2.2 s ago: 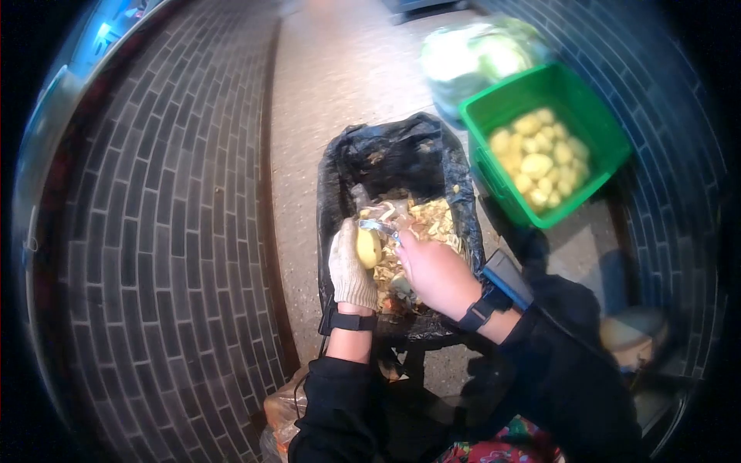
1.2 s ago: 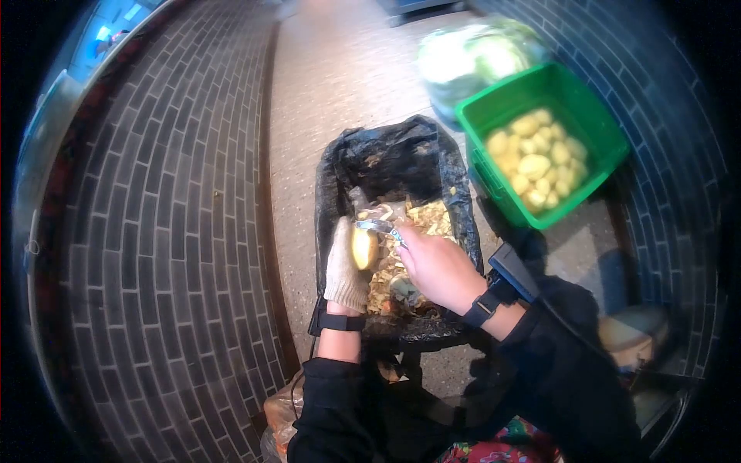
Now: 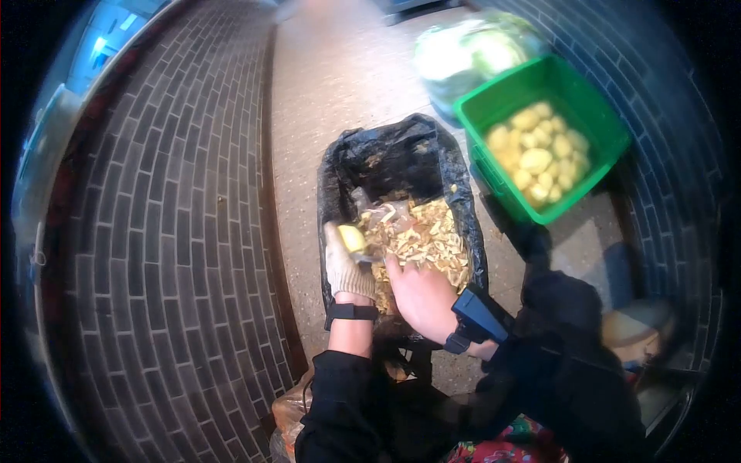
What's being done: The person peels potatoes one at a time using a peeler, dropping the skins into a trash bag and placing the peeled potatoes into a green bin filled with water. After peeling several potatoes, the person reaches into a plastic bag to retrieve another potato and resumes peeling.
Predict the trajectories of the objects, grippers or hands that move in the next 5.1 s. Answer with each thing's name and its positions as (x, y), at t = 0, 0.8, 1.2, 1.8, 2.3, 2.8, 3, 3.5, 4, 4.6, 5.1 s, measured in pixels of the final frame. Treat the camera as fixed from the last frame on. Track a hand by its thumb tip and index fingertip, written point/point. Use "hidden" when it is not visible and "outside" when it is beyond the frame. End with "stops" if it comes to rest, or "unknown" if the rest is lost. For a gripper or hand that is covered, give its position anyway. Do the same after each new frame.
yellow potato: (351, 238) (341, 245) (354, 250) (337, 248) (344, 250) (353, 249) (361, 253) (332, 249) (362, 253) (342, 260) (337, 252)
metal peeler with dark handle: (382, 262) (376, 276) (388, 237) (379, 249) (378, 280) (390, 238) (386, 244) (371, 277) (390, 236) (374, 267) (384, 249)
left hand: (327, 225)/(349, 229) (311, 229)/(341, 231) (324, 224)/(349, 227) (307, 233)/(334, 231) (318, 235)/(341, 233) (329, 227)/(344, 226) (337, 227)/(352, 229) (296, 236)/(331, 234) (336, 221)/(366, 225) (311, 247)/(339, 240) (299, 238)/(338, 231)
right hand: (401, 280)/(399, 260) (395, 294)/(392, 279) (400, 256)/(401, 239) (392, 272)/(394, 256) (395, 303)/(393, 288) (402, 260)/(407, 248) (401, 269)/(401, 252) (388, 297)/(389, 283) (405, 257)/(404, 238) (392, 292)/(388, 272) (397, 274)/(397, 258)

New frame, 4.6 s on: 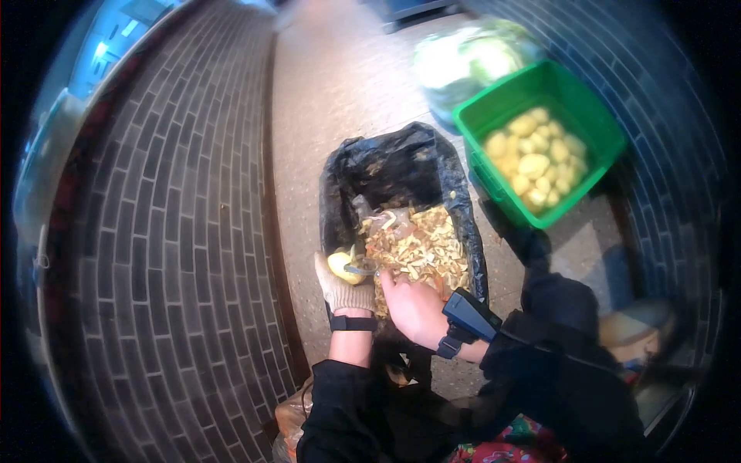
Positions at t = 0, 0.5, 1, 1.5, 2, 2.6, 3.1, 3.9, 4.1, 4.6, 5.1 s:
yellow potato: (345, 266) (341, 258) (360, 265) (333, 258) (347, 259) (336, 261) (334, 261) (326, 258) (334, 257) (328, 258) (338, 253)
metal peeler with dark handle: (376, 272) (386, 254) (384, 255) (383, 261) (380, 263) (380, 258) (370, 290) (371, 271) (375, 268) (369, 280) (370, 284)
left hand: (314, 253)/(342, 246) (303, 244)/(341, 237) (335, 235)/(356, 238) (297, 244)/(335, 240) (325, 237)/(345, 239) (305, 251)/(338, 243) (306, 254)/(334, 243) (303, 253)/(331, 239) (304, 255)/(332, 241) (303, 253)/(331, 240) (306, 248)/(335, 239)
right hand: (394, 296)/(390, 277) (398, 279)/(398, 263) (400, 283)/(396, 262) (401, 284)/(401, 272) (401, 285)/(396, 268) (397, 284)/(395, 268) (390, 312)/(386, 295) (387, 296)/(388, 278) (386, 297)/(390, 281) (385, 303)/(387, 287) (387, 311)/(386, 295)

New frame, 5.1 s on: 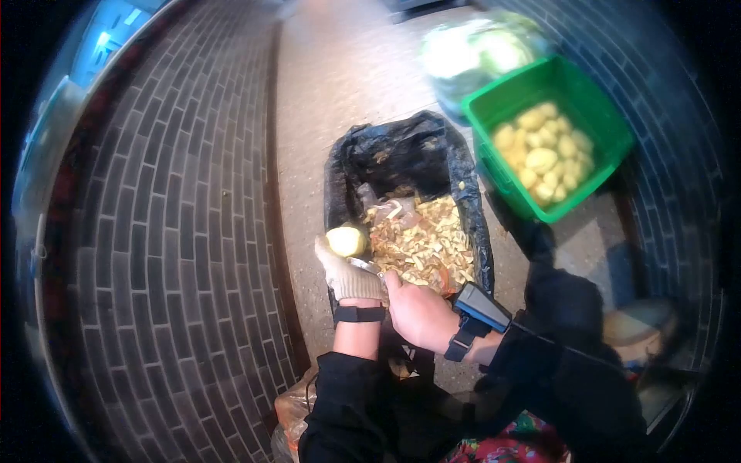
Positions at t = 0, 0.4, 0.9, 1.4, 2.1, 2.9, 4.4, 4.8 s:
yellow potato: (345, 241) (350, 242) (338, 242) (351, 243) (359, 232) (405, 261) (399, 257) (393, 254)
metal peeler with dark handle: (379, 273) (388, 252) (380, 260) (379, 271) (408, 227) (444, 234) (458, 209) (444, 223)
left hand: (312, 235)/(343, 226) (318, 233)/(346, 226) (309, 233)/(338, 227) (320, 233)/(350, 227) (340, 224)/(348, 215) (410, 268)/(398, 239) (400, 265)/(399, 234) (398, 254)/(389, 230)
right hand: (396, 302)/(395, 284) (399, 285)/(402, 266) (398, 286)/(397, 266) (393, 300)/(394, 280) (409, 245)/(411, 227) (430, 255)/(437, 249) (440, 226)/(448, 231) (424, 238)/(434, 244)

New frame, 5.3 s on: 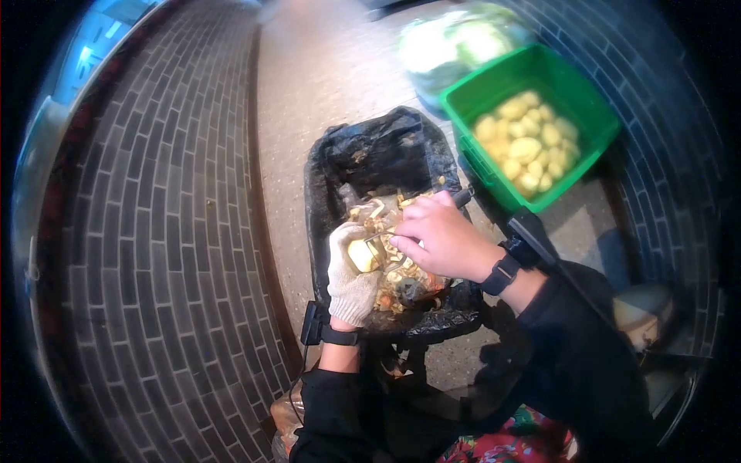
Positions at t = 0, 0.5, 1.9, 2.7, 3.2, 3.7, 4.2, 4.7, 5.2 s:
yellow potato: (365, 255) (361, 249) (370, 258) (381, 261) (377, 257) (384, 268) (386, 264) (386, 265) (379, 261)
metal peeler with dark handle: (417, 221) (418, 214) (430, 210) (447, 209) (420, 227) (457, 200) (421, 222) stops
left hand: (377, 265)/(359, 228) (378, 265)/(359, 227) (383, 280)/(375, 240) (385, 270)/(376, 239) (395, 267)/(374, 235) (401, 280)/(389, 247) (401, 272)/(381, 242) (393, 270)/(377, 241) (396, 267)/(373, 238)
right hand: (396, 241)/(405, 241) (395, 236)/(404, 236) (409, 231)/(417, 231) (418, 225)/(430, 229) (398, 249)/(409, 249) (424, 213)/(436, 221) (392, 221)/(409, 236) stops

